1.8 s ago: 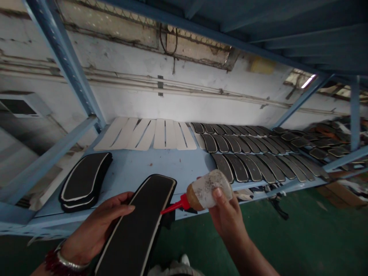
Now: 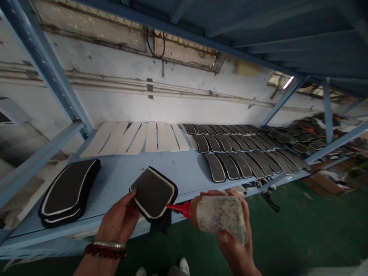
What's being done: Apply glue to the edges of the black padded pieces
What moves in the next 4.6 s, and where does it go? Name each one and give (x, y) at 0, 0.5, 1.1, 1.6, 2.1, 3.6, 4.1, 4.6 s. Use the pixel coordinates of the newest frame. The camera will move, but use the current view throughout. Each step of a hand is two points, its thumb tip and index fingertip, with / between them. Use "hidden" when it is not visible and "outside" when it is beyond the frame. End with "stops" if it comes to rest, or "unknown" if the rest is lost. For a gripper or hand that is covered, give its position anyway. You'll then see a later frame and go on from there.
glue bottle with red nozzle: (215, 214) (220, 206) (198, 207) (178, 212) (193, 219) (231, 193) (227, 193) (220, 204)
black padded piece with white edging: (153, 193) (151, 195) (152, 185) (158, 191) (156, 208) (146, 232) (152, 227) (153, 227)
left hand: (138, 191)/(141, 182) (135, 194)/(136, 185) (149, 192)/(146, 187) (165, 202)/(163, 196) (125, 217)/(127, 207) (131, 243)/(145, 210) (148, 230)/(157, 208) (151, 221)/(164, 206)
right hand: (224, 232)/(231, 194) (226, 223)/(237, 190) (210, 199)/(197, 195) (194, 202)/(178, 197) (206, 201)/(190, 201) (245, 191)/(237, 177) (238, 192)/(235, 183) (231, 203)/(228, 189)

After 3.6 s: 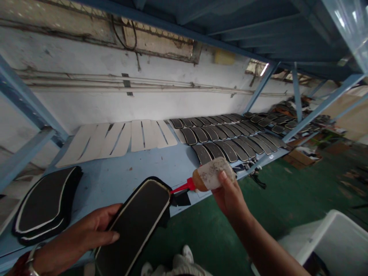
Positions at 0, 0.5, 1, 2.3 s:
glue bottle with red nozzle: (210, 176) (208, 176) (202, 187) (185, 221)
black padded piece with white edging: (133, 226) (139, 220) (139, 220) (136, 210)
left hand: (118, 239)/(131, 206) (134, 224)/(143, 202) (136, 215)/(150, 199) (134, 200)/(136, 193)
right hand: (221, 171)/(216, 160) (217, 173)/(215, 166) (211, 184)/(209, 173) (201, 210)/(192, 198)

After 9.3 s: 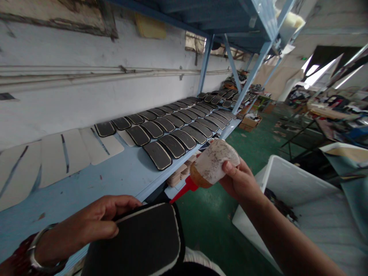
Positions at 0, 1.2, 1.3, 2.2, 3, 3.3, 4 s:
glue bottle with red nozzle: (211, 165) (219, 171) (219, 167) (208, 185) (196, 228) (201, 215) (202, 201)
black padded piece with white edging: (135, 244) (135, 222) (135, 220) (135, 234) (127, 232) (127, 217) (138, 196)
left hand: (120, 233)/(144, 211) (125, 214)/(140, 192) (127, 213)/(139, 190) (134, 213)/(141, 193) (127, 207)/(129, 192) (117, 203)/(119, 195) (118, 199)/(119, 189)
right hand: (225, 162)/(219, 145) (233, 168)/(224, 151) (231, 164)/(225, 150) (219, 184)/(217, 167) (212, 249)/(206, 190) (214, 231)/(210, 182) (213, 211)/(215, 178)

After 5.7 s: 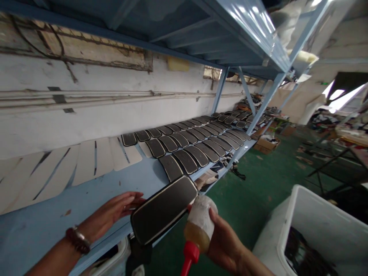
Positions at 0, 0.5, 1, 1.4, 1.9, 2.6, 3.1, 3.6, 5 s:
glue bottle with red nozzle: (200, 225) (212, 216) (230, 185) (225, 186) (229, 186) (221, 198) (218, 215) (217, 228) (207, 193)
black padded piece with white edging: (164, 209) (159, 215) (153, 236) (151, 240) (153, 231) (156, 233) (153, 237) (153, 222) (165, 229)
left hand: (138, 202)/(143, 197) (157, 218)/(164, 202) (145, 244)/(158, 217) (145, 244)/(159, 220) (148, 232)/(163, 213) (159, 222)/(170, 208) (159, 214)/(165, 204) (156, 203)/(157, 198) (165, 214)/(170, 202)
right hand: (210, 209)/(194, 206) (224, 203)/(209, 195) (241, 184)/(233, 173) (236, 189)/(230, 172) (240, 186)/(235, 175) (231, 196)/(227, 185) (231, 223)/(223, 195) (230, 244)/(220, 204) (214, 200)/(214, 180)

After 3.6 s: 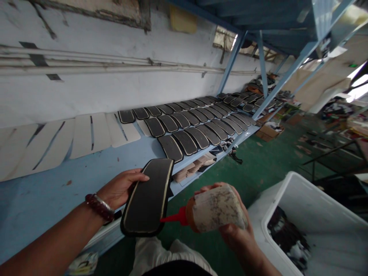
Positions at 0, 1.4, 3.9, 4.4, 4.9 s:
glue bottle with red nozzle: (214, 209) (205, 174) hidden hidden (249, 181)
black padded piece with white edging: (148, 197) (161, 204) (139, 133) stops
left hand: (151, 180)/(153, 175) (160, 191)/(166, 181) unknown
right hand: (227, 227)/(219, 186) (212, 182)/(215, 162) unknown

